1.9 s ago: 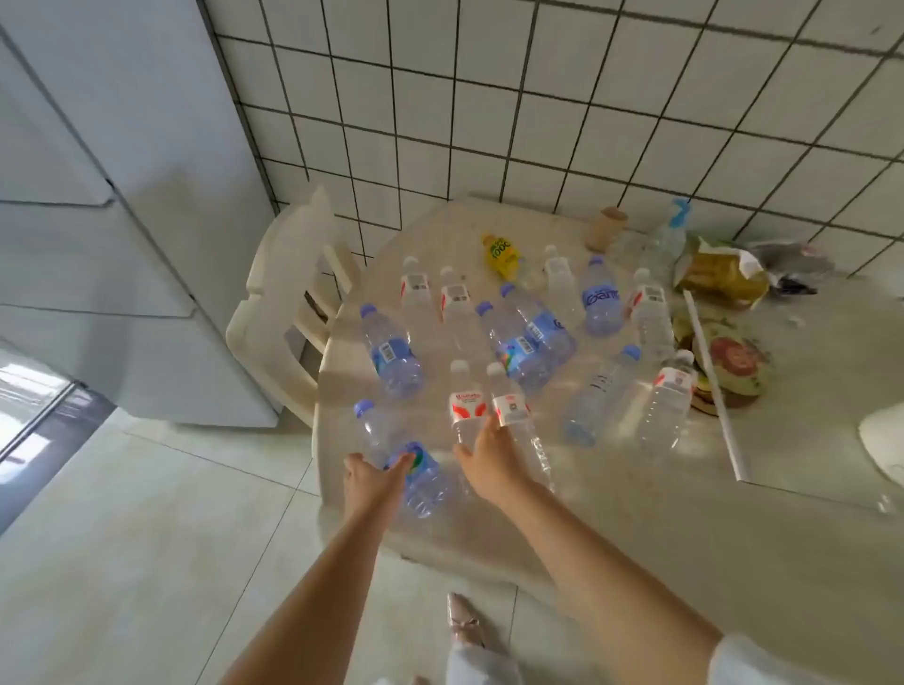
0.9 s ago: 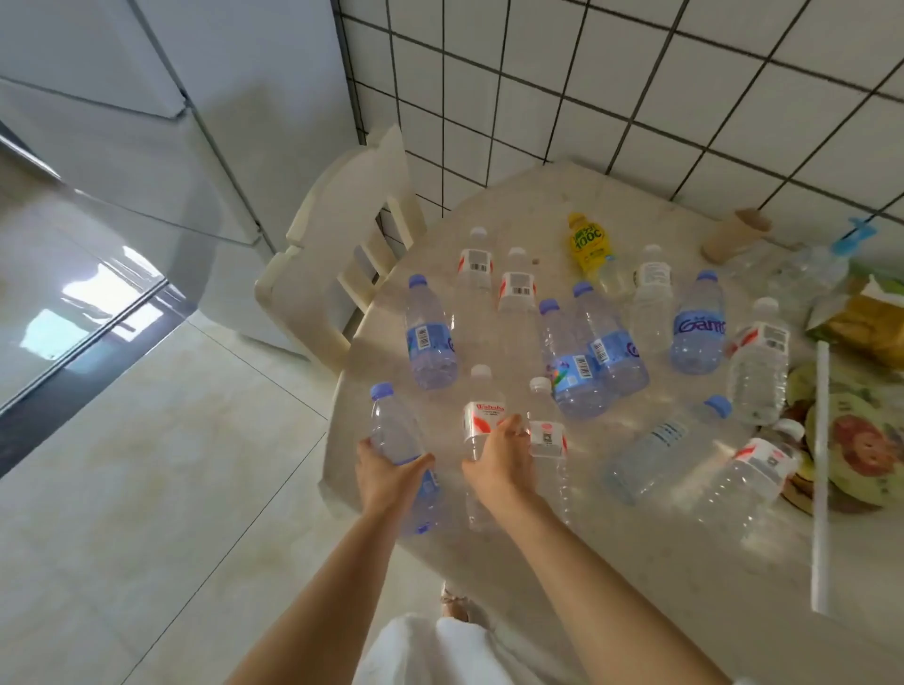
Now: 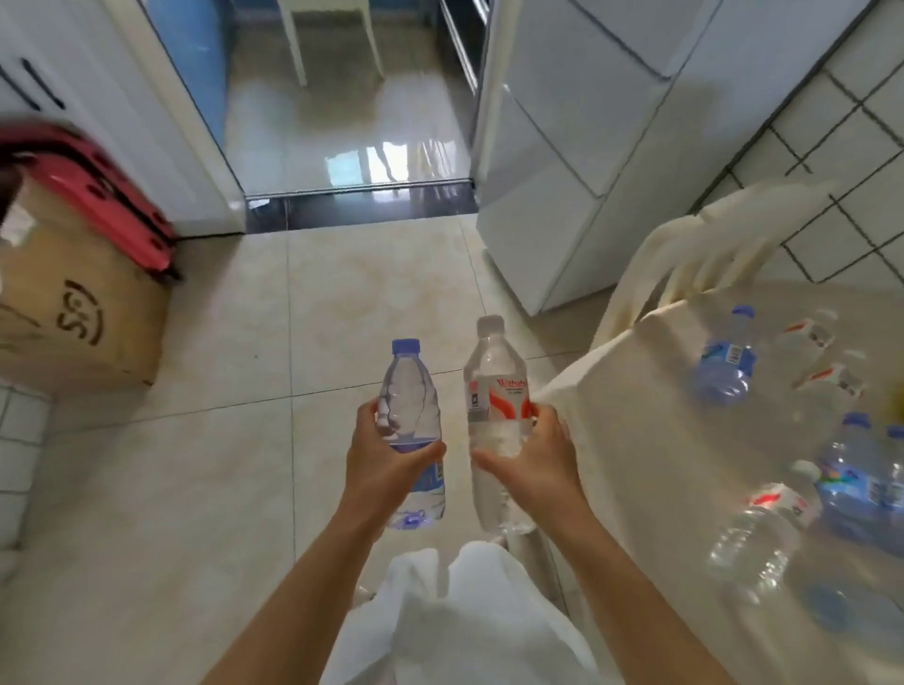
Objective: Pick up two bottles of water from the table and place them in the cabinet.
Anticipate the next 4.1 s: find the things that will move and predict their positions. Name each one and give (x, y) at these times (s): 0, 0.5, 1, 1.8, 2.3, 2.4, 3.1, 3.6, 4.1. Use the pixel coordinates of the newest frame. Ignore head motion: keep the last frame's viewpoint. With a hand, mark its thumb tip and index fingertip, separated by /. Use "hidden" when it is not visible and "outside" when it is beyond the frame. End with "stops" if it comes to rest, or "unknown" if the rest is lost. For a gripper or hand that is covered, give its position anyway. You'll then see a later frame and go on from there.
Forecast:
blue water bottle with colorful label: (411, 435) (59, 589) outside outside hidden hidden hidden hidden hidden
clear water bottle with red label: (499, 424) (139, 490) outside outside hidden hidden hidden hidden hidden
left hand: (446, 436)/(395, 399) (86, 566)/(9, 567) outside outside unknown
right hand: (464, 445)/(518, 398) (112, 538)/(148, 463) outside outside unknown

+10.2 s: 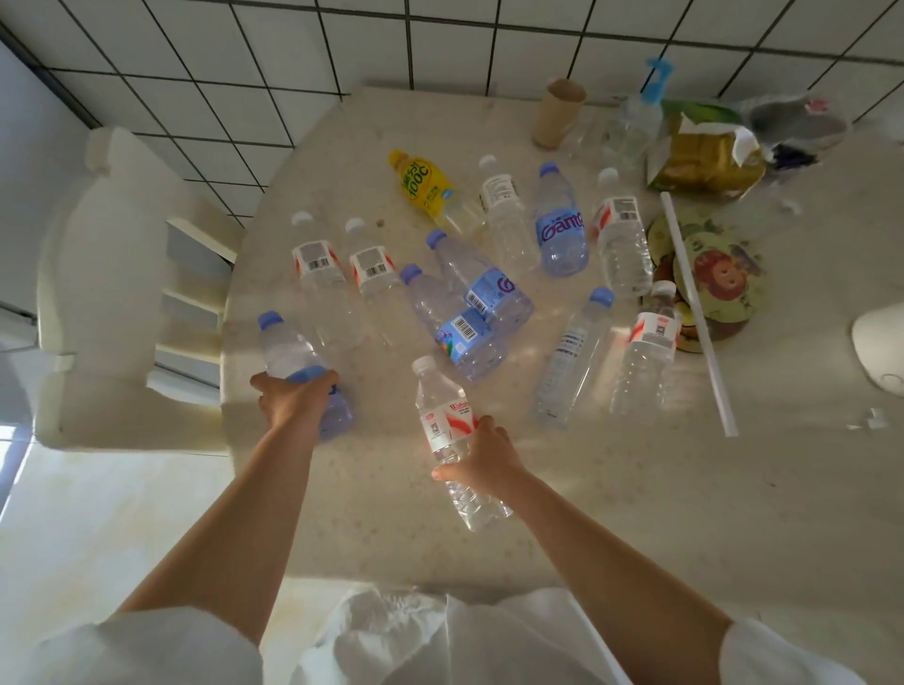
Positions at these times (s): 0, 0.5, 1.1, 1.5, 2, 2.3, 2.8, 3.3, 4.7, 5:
blue Ganten water bottle: (305, 376) (370, 440) (464, 471) (566, 589) outside outside outside hidden hidden hidden
clear water bottle with red label: (456, 441) (479, 446) (564, 523) outside outside outside hidden hidden hidden hidden
left hand: (331, 377)/(279, 380) (402, 448)/(360, 432) (487, 500)/(453, 441) (572, 637)/(563, 543) outside outside outside unknown
right hand: (431, 472)/(474, 427) (452, 482)/(491, 445) (518, 534)/(575, 524) outside outside outside outside unknown

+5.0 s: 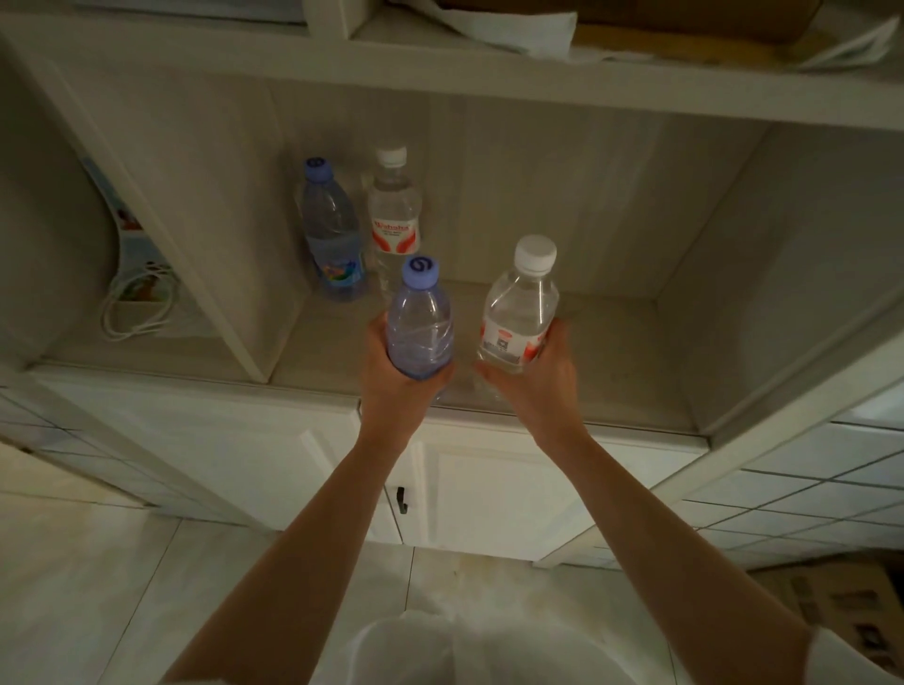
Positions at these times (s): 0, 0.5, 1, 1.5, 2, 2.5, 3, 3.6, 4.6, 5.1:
blue Ganten water bottle: (420, 328) (419, 326) (436, 296) (462, 245) (466, 239) (463, 244) (463, 244) hidden hidden hidden
clear water bottle with red label: (517, 319) (513, 316) (520, 297) (538, 241) (539, 241) (536, 242) (536, 242) hidden hidden hidden
left hand: (456, 368)/(404, 320) (454, 376)/(403, 323) (467, 340)/(418, 297) (485, 291)/(444, 252) (485, 286)/(437, 247) (441, 338)/(442, 312) (392, 432)/(392, 407) outside unknown
right hand: (470, 363)/(523, 317) (472, 369)/(521, 319) (485, 355)/(528, 309) (503, 294)/(548, 260) (503, 295)/(551, 261) (520, 338)/(543, 309) (450, 410)/(448, 380) outside unknown

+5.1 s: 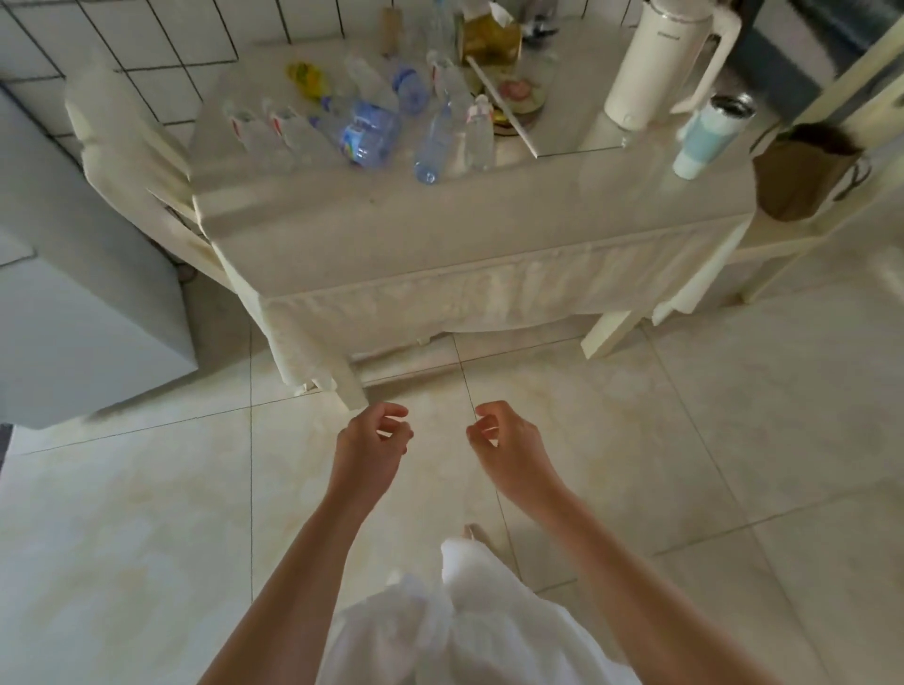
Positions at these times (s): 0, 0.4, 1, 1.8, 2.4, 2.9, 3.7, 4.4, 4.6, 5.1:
slim clear water bottle with blue cap: (435, 144) (435, 144) (435, 144) (436, 133) (432, 138) (432, 152) (422, 158) (508, 259) (547, 328) (616, 655)
clear water bottle with red label: (479, 134) (479, 134) (479, 134) (479, 133) (476, 138) (485, 142) (485, 152) (542, 303) (567, 395) outside
left hand: (401, 425)/(409, 417) (403, 315)/(410, 305) (411, 185)/(414, 181) (450, 152)/(423, 134) (440, 153)/(416, 139) (451, 152)/(421, 152) (443, 168)/(415, 149) (508, 283)/(513, 251) (541, 358)/(563, 312) outside/(641, 647)
right hand: (470, 425)/(477, 408) (457, 295)/(461, 289) (456, 171)/(464, 173) (469, 126)/(484, 139) (460, 131)/(476, 141) (470, 138)/(490, 143) (459, 142)/(496, 154) (518, 280)/(563, 307) (546, 364)/(591, 409) outside

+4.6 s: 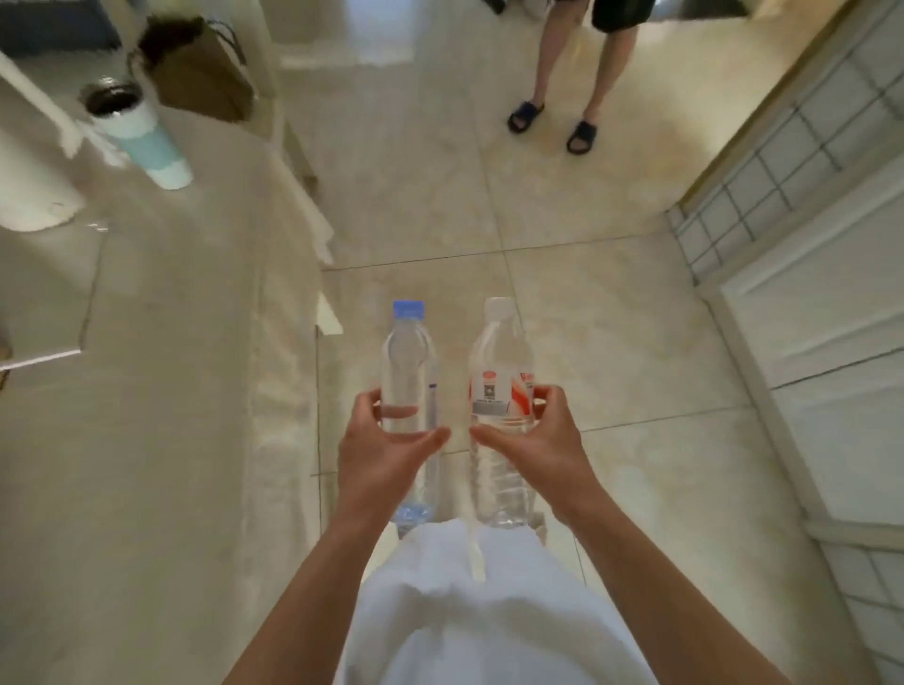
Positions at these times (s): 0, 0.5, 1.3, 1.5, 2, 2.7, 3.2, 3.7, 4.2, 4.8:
slim clear water bottle with blue cap: (411, 415) (747, 420) outside outside outside outside outside outside outside outside
clear water bottle with red label: (501, 412) (859, 465) outside outside outside outside outside outside outside outside
left hand: (452, 432)/(393, 392) (747, 461)/(701, 397) outside outside outside outside outside outside outside outside
right hand: (469, 431)/(517, 390) (773, 457)/(825, 449) outside outside outside outside outside outside outside outside

